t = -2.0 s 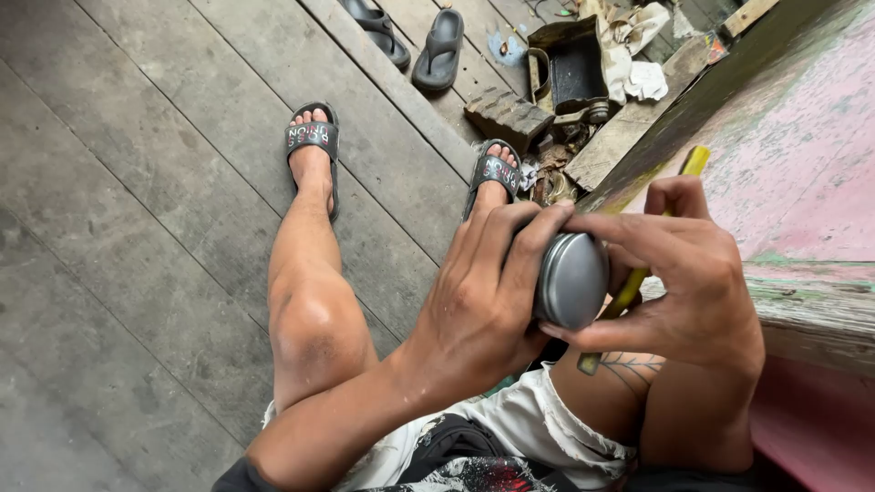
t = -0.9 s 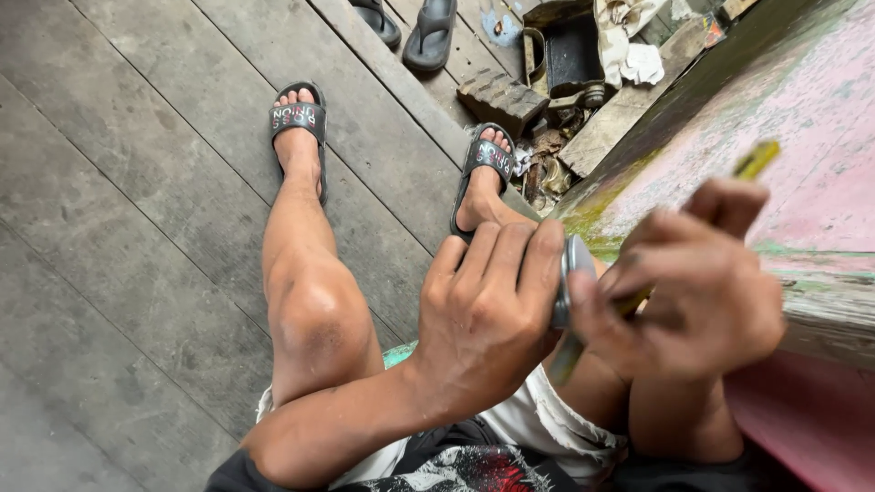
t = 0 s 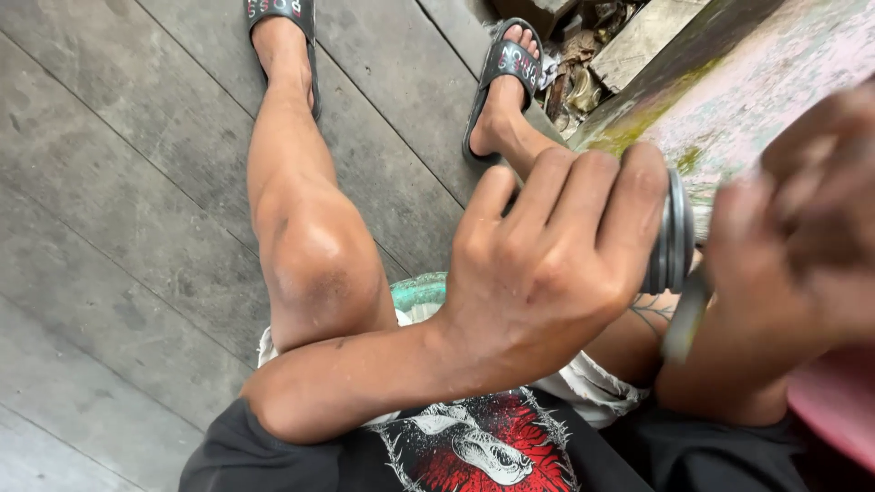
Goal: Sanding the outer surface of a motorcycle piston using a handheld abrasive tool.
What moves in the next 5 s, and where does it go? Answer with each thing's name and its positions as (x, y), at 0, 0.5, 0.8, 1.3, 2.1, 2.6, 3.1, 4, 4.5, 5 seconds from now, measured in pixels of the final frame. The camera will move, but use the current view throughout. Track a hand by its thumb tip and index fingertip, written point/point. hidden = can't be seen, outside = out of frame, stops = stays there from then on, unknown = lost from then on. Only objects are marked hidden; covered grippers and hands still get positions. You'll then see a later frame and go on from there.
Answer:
silver motorcycle piston: (645, 232) (620, 228) (607, 226) (590, 225) (601, 215) (597, 221) (609, 229) (622, 238) (623, 233) (597, 220)
yellow-handled sanding tool: (738, 239) (725, 208) (781, 185) (761, 187) (813, 149) (802, 171) (769, 213) (804, 180) (794, 190) (808, 93)
left hand: (619, 164)/(633, 134) (617, 211)/(627, 157) (663, 248)/(615, 136) (613, 212)/(624, 127) (648, 233)/(608, 122) (605, 232)/(607, 128) (612, 238)/(621, 136) (604, 198)/(627, 137) (599, 197)/(620, 133) (620, 260)/(613, 144)
right hand: (742, 189)/(779, 150) (650, 184)/(697, 214) (618, 215)/(648, 238) (677, 110)/(735, 117) (683, 135)/(702, 192) (723, 165)/(746, 256) (697, 222)/(740, 127) (743, 158)/(778, 205) (735, 165)/(742, 253) (764, 30)/(791, 33)

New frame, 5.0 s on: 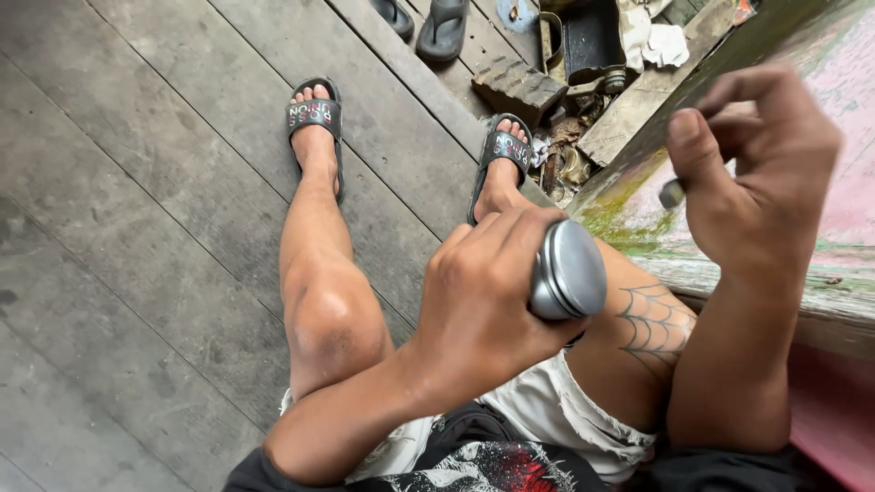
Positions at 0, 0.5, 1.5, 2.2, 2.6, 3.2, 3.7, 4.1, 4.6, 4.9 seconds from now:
silver motorcycle piston: (555, 271) (538, 240) (539, 247) (556, 291) (561, 298) (562, 303) (559, 303) (546, 240) (516, 189) (492, 197)
yellow-handled sanding tool: (718, 167) (663, 223) (636, 222) (641, 240) (689, 205) (676, 236) (670, 242) (641, 177) (591, 176) (587, 212)
left hand: (580, 305)/(560, 210) (590, 292)/(569, 233) (582, 298)/(573, 220) (581, 358)/(599, 262) (579, 359)/(584, 262) (589, 367)/(592, 272) (589, 367)/(589, 268) (575, 289)/(567, 199) (571, 196)/(547, 138) (530, 197)/(508, 145)
right hand: (674, 121)/(698, 122) (643, 209)/(638, 166) (620, 210)/(598, 210) (609, 248)/(644, 256) (651, 207)/(694, 286) (646, 232)/(655, 268) (647, 217)/(684, 273) (655, 148)/(648, 122) (583, 189)/(593, 138) (572, 231)/(565, 176)

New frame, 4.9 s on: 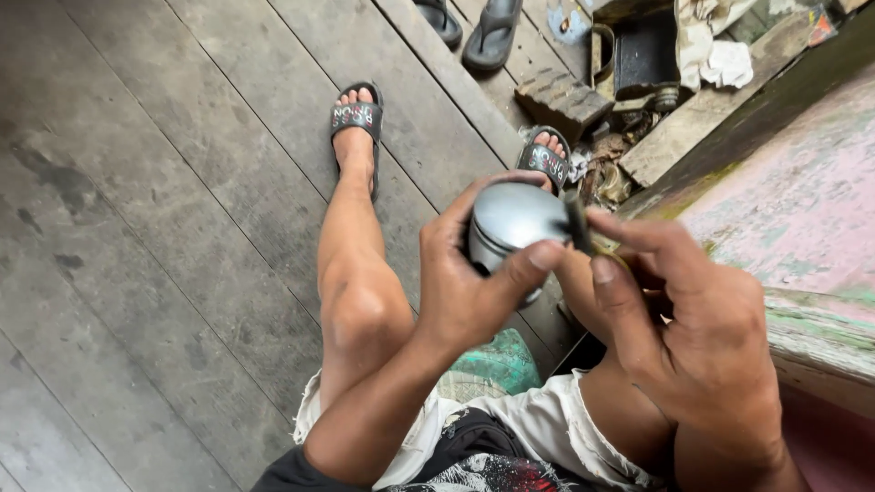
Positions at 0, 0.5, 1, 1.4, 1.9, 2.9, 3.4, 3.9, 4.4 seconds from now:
silver motorcycle piston: (515, 238) (490, 232) (495, 236) (504, 243) (515, 260) (549, 310) (561, 332) (561, 344) (578, 359)
yellow-handled sanding tool: (618, 260) (604, 272) (605, 275) (623, 272) (638, 284) (667, 292) (684, 309) (682, 305) (686, 318)
left hand: (555, 246)/(537, 181) (530, 248)/(511, 177) (540, 250)/(515, 184) (547, 263)/(515, 190) (559, 281)/(529, 201) (523, 237)/(590, 260) (550, 266)/(597, 249) (556, 250)/(614, 306) (580, 269)/(617, 347)
right hand: (600, 277)/(596, 220) (583, 281)/(582, 239) (588, 291)/(594, 248) (607, 291)/(605, 248) (621, 291)/(617, 245) (611, 315)/(651, 278) (638, 345)/(677, 292) (628, 372)/(665, 324) (653, 387)/(671, 336)

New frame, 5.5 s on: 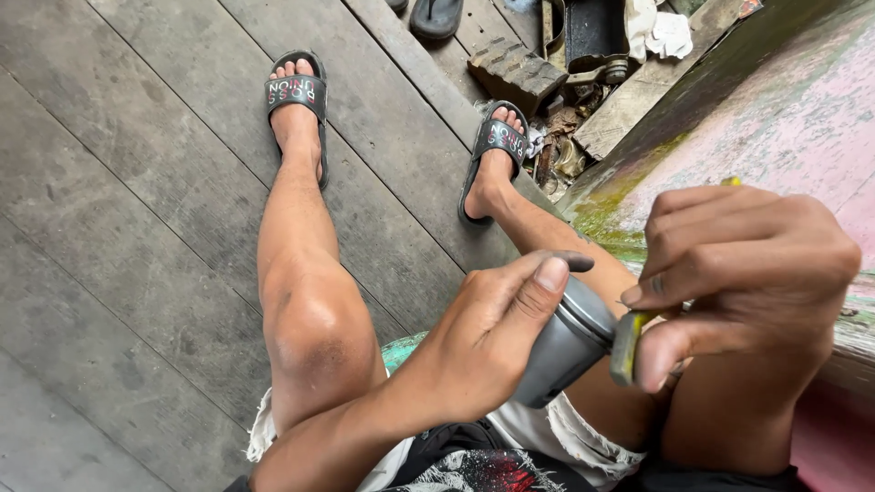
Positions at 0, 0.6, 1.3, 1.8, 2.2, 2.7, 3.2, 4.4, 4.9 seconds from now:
silver motorcycle piston: (558, 342) (544, 297) (518, 272) (524, 273) (540, 305) (534, 299) (508, 344) (500, 403) (488, 370)
yellow-handled sanding tool: (663, 290) (692, 254) (655, 270) (678, 239) (651, 251) (637, 230) (602, 201) (587, 342) (567, 338)
left hand: (555, 272)/(587, 286) (589, 346)/(553, 227) (546, 306)/(470, 171) (560, 304)/(478, 174) (572, 351)/(515, 205) (555, 364)/(550, 304) (545, 408)/(534, 338) (523, 453)/(512, 384) (519, 422)/(495, 356)
right hand: (633, 371)/(646, 310) (647, 283)/(652, 239) (610, 268)/(618, 249) (623, 264)/(630, 224) (594, 242)/(615, 243) (561, 212)/(573, 215) (521, 189)/(541, 183) (520, 330)/(538, 365) (482, 352)/(502, 361)

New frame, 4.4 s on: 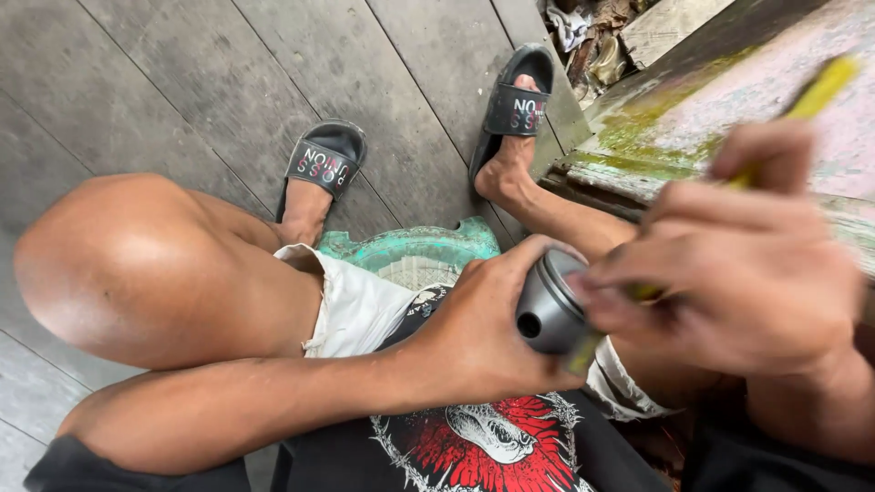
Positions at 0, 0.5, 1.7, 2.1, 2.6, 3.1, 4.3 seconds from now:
silver motorcycle piston: (555, 302) (542, 267) (541, 286) (546, 300) (546, 295) (550, 287) (540, 275)
yellow-handled sanding tool: (697, 232) (682, 220) (700, 187) (697, 226) (706, 211) (713, 188) (680, 213)
left hand: (578, 356)/(571, 283) (570, 326)/(553, 253) (554, 340)/(551, 272) (561, 356)/(557, 275) (565, 342)/(556, 263) (557, 337)/(563, 244) (523, 313)/(552, 222)
right hand: (604, 217)/(622, 257) (561, 231)/(582, 247) (588, 197)/(613, 224) (596, 218)/(615, 236) (598, 201)/(636, 205) (620, 184)/(641, 209) (561, 209)/(601, 206)

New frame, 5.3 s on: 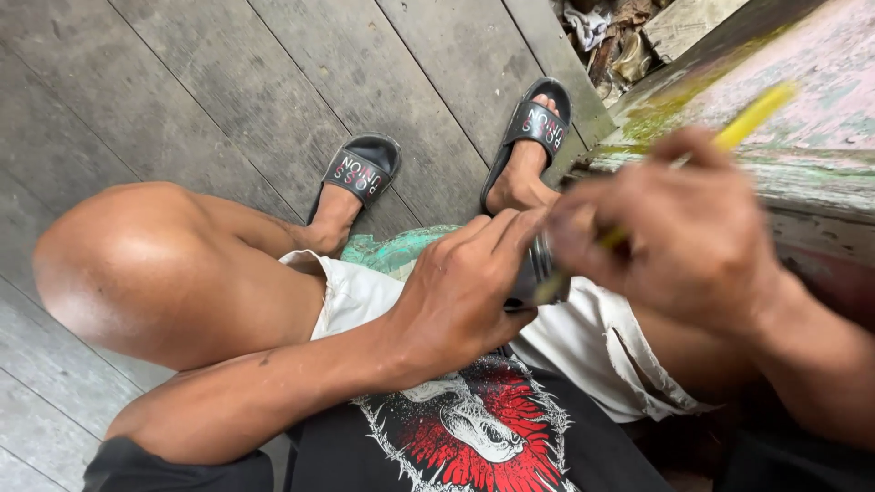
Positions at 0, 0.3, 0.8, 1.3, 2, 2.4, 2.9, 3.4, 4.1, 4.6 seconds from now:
yellow-handled sanding tool: (659, 194) (702, 163) (691, 175) (695, 170) (694, 178) (654, 238) (656, 229) (686, 215) (665, 231) (680, 215)
left hand: (530, 305)/(550, 208) (535, 305)/(550, 218) (543, 304)/(558, 220) (533, 302)/(555, 215) (543, 303)/(559, 219) (536, 298)/(559, 217) (535, 304)/(560, 219) (542, 317)/(564, 226) (533, 313)/(568, 228) (551, 316)/(568, 228)
right hand: (554, 207)/(572, 207) (571, 188)/(594, 194) (571, 202)/(585, 205) (579, 191)/(578, 214) (590, 201)/(591, 216) (580, 230)/(581, 252) (570, 239)/(582, 254) (592, 228)/(601, 260) (578, 244)/(592, 271) (589, 241)/(596, 275)

